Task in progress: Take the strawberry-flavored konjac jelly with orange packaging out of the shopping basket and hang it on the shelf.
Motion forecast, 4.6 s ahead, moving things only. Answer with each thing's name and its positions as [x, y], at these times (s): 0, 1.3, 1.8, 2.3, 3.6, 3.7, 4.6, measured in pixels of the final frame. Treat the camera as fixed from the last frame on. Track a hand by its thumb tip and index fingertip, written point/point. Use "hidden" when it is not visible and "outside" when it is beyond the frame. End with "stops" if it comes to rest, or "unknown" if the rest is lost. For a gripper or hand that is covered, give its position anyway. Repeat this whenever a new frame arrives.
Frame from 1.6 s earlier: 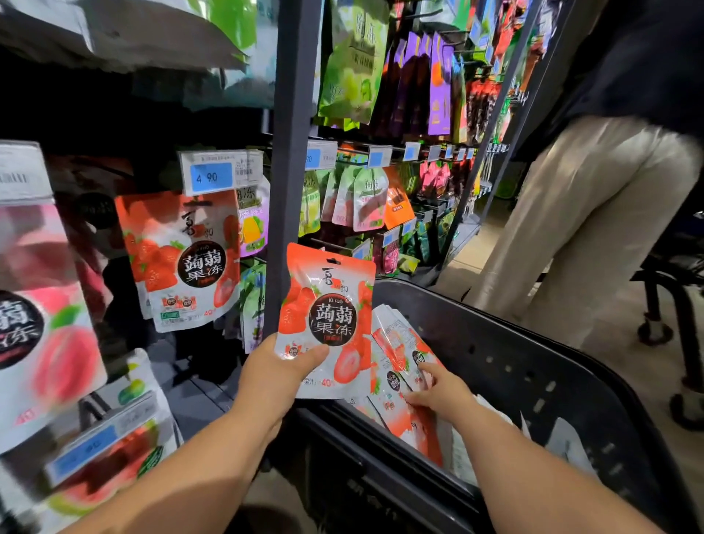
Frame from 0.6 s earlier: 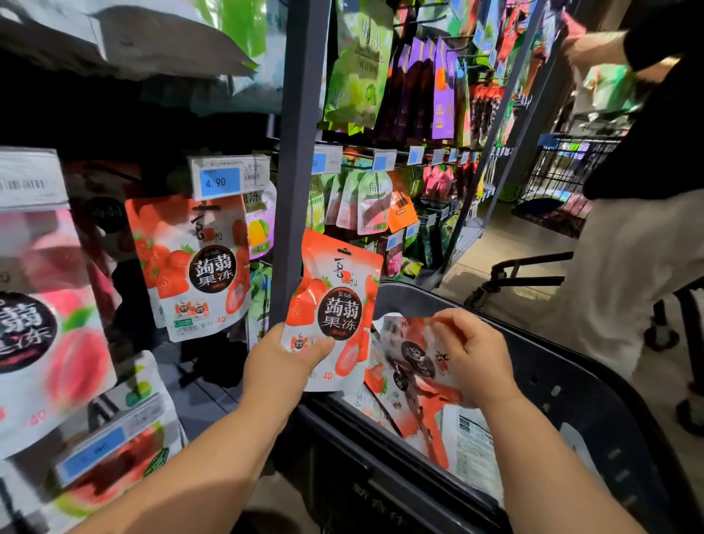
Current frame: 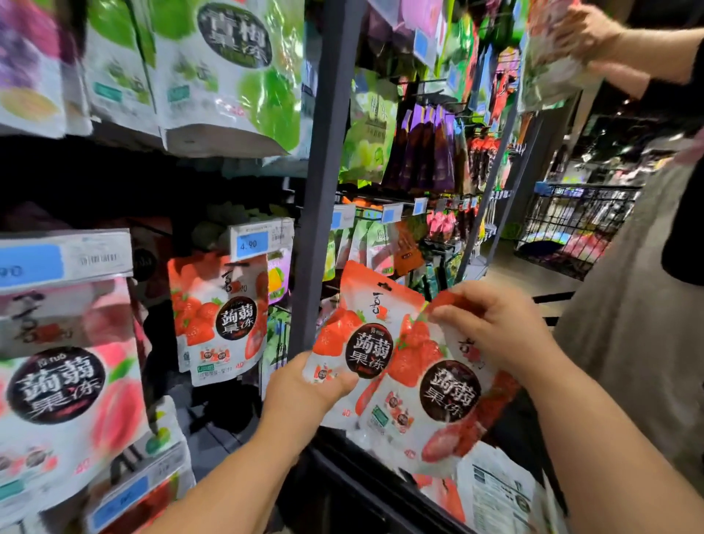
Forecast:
orange strawberry konjac jelly pouch: [361, 344] [139, 366] [129, 374] [103, 378] [247, 330] [246, 327] [227, 317]
orange strawberry konjac jelly pouch: [438, 391] [235, 376] [261, 328] [245, 319] hidden hidden hidden
left hand: [353, 377]/[343, 371] [183, 394]/[153, 379] [132, 396]/[128, 393] [109, 398]/[102, 401] [210, 361]/[221, 356] [209, 354]/[218, 365] [219, 395]/[188, 349]
right hand: [427, 311]/[430, 309] [234, 411]/[256, 368] [264, 349]/[283, 320] [252, 335]/[263, 308] [268, 341]/[278, 317] [262, 335]/[274, 313] [267, 352]/[279, 338]

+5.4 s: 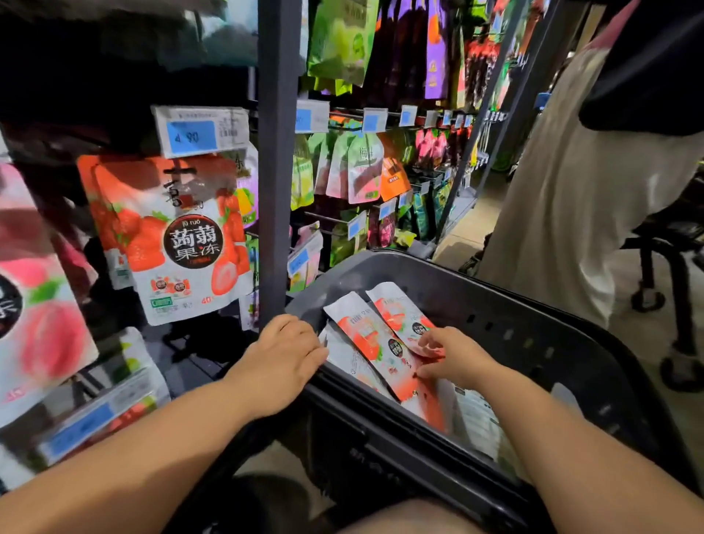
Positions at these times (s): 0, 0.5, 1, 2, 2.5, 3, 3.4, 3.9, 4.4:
orange strawberry konjac jelly pouch: [406, 319] [411, 323] [427, 322] [356, 297] [328, 291] [330, 287] [319, 247] [213, 293] outside
orange strawberry konjac jelly pouch: [380, 347] [380, 347] [380, 347] [380, 347] [410, 326] [429, 323] [424, 313] [331, 356] [174, 275]
left hand: [327, 347]/[318, 356] [331, 353]/[321, 364] [331, 354]/[324, 363] [365, 348]/[357, 321] [357, 333]/[342, 305] [354, 331]/[339, 307] [331, 296]/[295, 309] [296, 370]/[277, 359] [138, 324]/[82, 316]
right hand: [417, 373]/[416, 348] [432, 327]/[434, 333] [458, 278]/[454, 273] [422, 278]/[424, 272] [429, 344]/[424, 344] [443, 297]/[441, 302] [419, 213]/[416, 217] [266, 195]/[308, 207] [216, 294]/[279, 256]

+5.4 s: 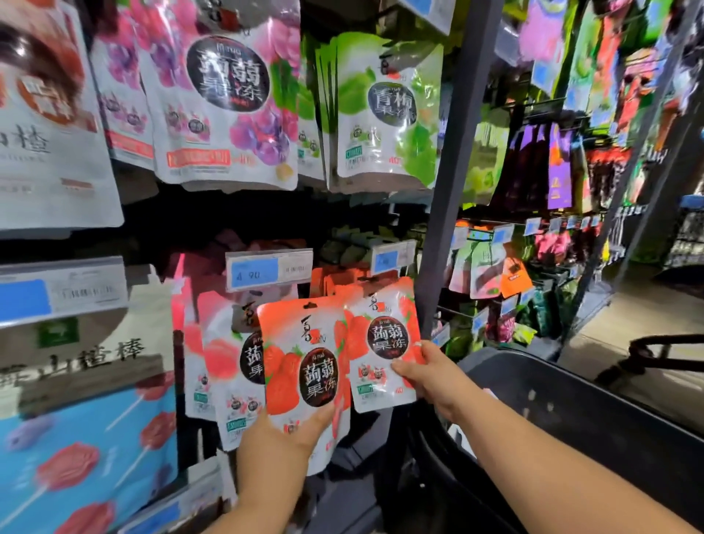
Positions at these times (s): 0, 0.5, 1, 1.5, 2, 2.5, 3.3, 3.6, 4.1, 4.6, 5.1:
orange strawberry konjac jelly pouch: [307, 380] [305, 374] [313, 369] [328, 368] [374, 348] [370, 333] [361, 331] [350, 327] [340, 318] [332, 316] [332, 316]
orange strawberry konjac jelly pouch: [381, 342] [376, 335] [364, 325] [368, 316] hidden hidden hidden hidden hidden hidden hidden
orange strawberry konjac jelly pouch: hidden hidden hidden hidden hidden hidden hidden hidden hidden [501, 426] [511, 442]
left hand: [335, 402]/[307, 403] [333, 394]/[313, 385] [342, 382]/[321, 381] [344, 381]/[339, 375] [370, 355]/[367, 352] [367, 335]/[361, 338] [360, 355]/[349, 308] [346, 345]/[330, 297] [339, 340]/[317, 293] [426, 386]/[422, 359] [496, 424]/[480, 432]
right hand: [385, 365]/[396, 353] [383, 357]/[391, 344] [363, 345]/[373, 331] [385, 343]/[389, 339] [386, 358]/[390, 343] [383, 339]/[390, 330] [371, 357]/[388, 310] [358, 346]/[377, 304] [349, 339]/[371, 298] [478, 399]/[476, 384] [551, 525]/[532, 462]

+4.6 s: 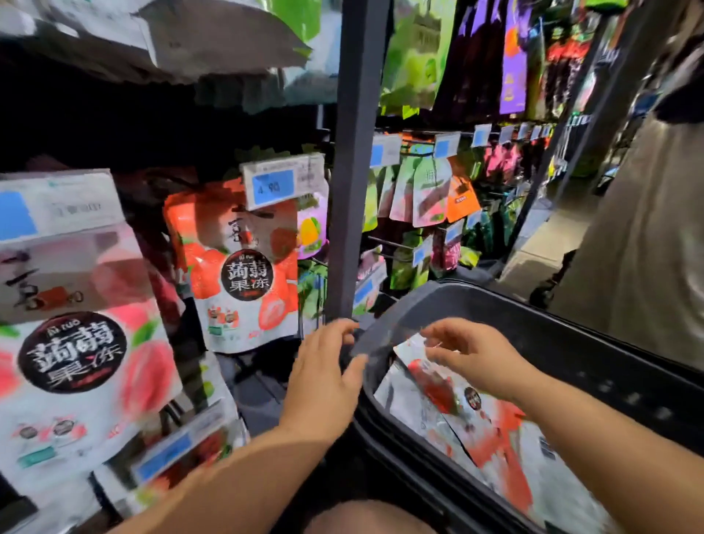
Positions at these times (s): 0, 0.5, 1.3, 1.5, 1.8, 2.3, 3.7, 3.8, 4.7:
orange strawberry konjac jelly pouch: [451, 388] [464, 396] [474, 374] [513, 374] [520, 384] [488, 351] [429, 326] stops
orange strawberry konjac jelly pouch: hidden hidden [516, 466] [516, 466] [516, 466] [516, 466] [528, 443] [542, 446] [550, 403]
left hand: [362, 354]/[357, 321] [444, 392]/[428, 396] [438, 391]/[427, 400] [441, 391]/[430, 393] [457, 409]/[428, 356] [462, 406]/[452, 396] [444, 376]/[422, 358] [443, 377]/[423, 357] [434, 373]/[423, 358]
right hand: [427, 358]/[423, 342] [502, 479]/[485, 411] [501, 395]/[491, 393] [533, 354]/[519, 344] [524, 321]/[516, 324] [503, 269]/[498, 266] [533, 394]/[523, 372] [543, 391]/[533, 375] [547, 356]/[555, 354]

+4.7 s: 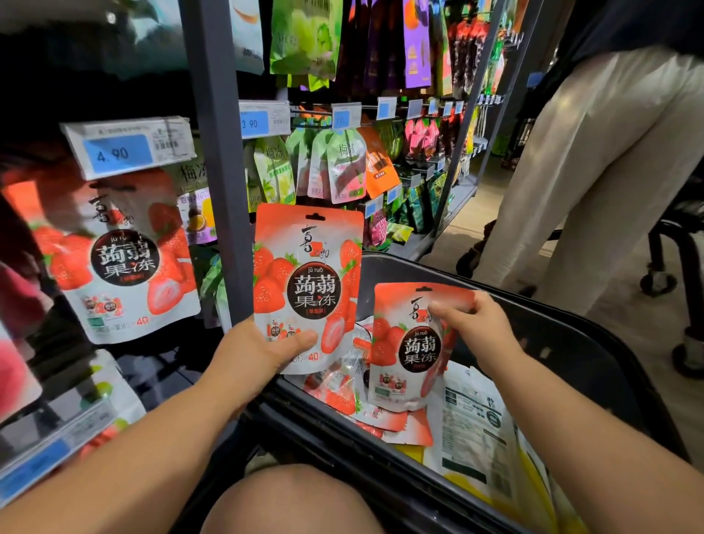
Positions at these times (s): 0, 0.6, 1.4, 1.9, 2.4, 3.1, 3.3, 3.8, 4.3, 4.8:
orange strawberry konjac jelly pouch: [307, 288] [301, 289] outside outside [7, 347] [56, 339] [79, 312] [152, 269] [144, 265] [144, 265]
orange strawberry konjac jelly pouch: [416, 346] [404, 348] [176, 278] [147, 266] [144, 261] [135, 242] hidden hidden hidden hidden
left hand: [317, 334]/[308, 322] [321, 338]/[308, 322] [66, 388]/outside [53, 391]/[21, 366] [67, 393]/[31, 369] [105, 389]/[89, 363] [104, 353]/[108, 326] [161, 305]/[147, 293] [155, 299]/[135, 296] [173, 340]/[178, 379]
right hand: [428, 307]/[435, 305] [407, 391]/[403, 359] [203, 314]/[227, 268] [160, 296]/[187, 262] [138, 281]/[172, 265] [112, 364]/[126, 356] [128, 344]/[144, 330] [179, 291]/[193, 284] [176, 283]/[184, 274] [191, 291]/[233, 317]

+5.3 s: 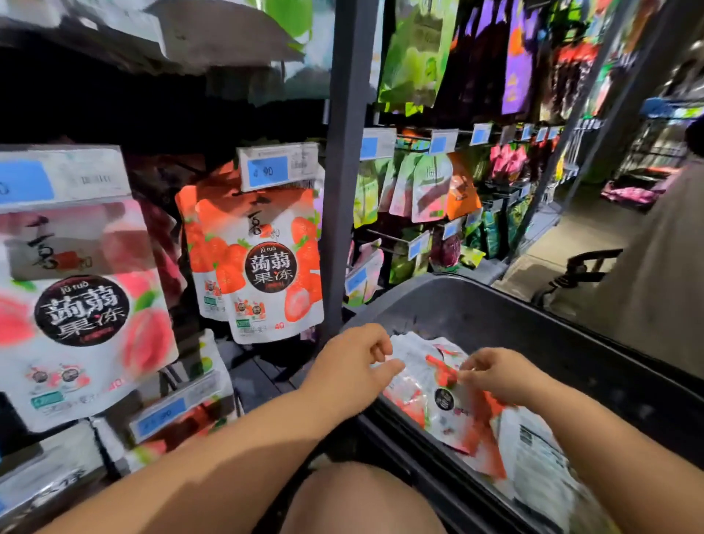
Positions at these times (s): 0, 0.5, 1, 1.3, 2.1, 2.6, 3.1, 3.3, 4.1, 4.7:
orange strawberry konjac jelly pouch: [437, 396] [447, 405] [461, 398] [472, 393] [484, 362] [473, 347] [430, 349] [414, 338] [421, 345] [424, 344]
orange strawberry konjac jelly pouch: hidden hidden hidden hidden hidden [528, 393] [528, 393] [496, 368] [542, 341] [553, 354]
left hand: [402, 360]/[387, 357] [428, 378]/[407, 385] [430, 380]/[409, 391] [428, 379]/[409, 387] [434, 381]/[412, 387] [446, 409]/[402, 367] [444, 373]/[423, 362] [426, 355]/[392, 378] [431, 361]/[394, 390] [432, 362]/[388, 385]
right hand: [453, 379]/[462, 379] [479, 391]/[495, 401] [507, 390]/[491, 376] [522, 389]/[504, 366] [507, 334]/[499, 326] [494, 303]/[485, 294] [488, 310]/[481, 318] [495, 383]/[497, 371] [544, 316]/[538, 321] [542, 307]/[540, 311]

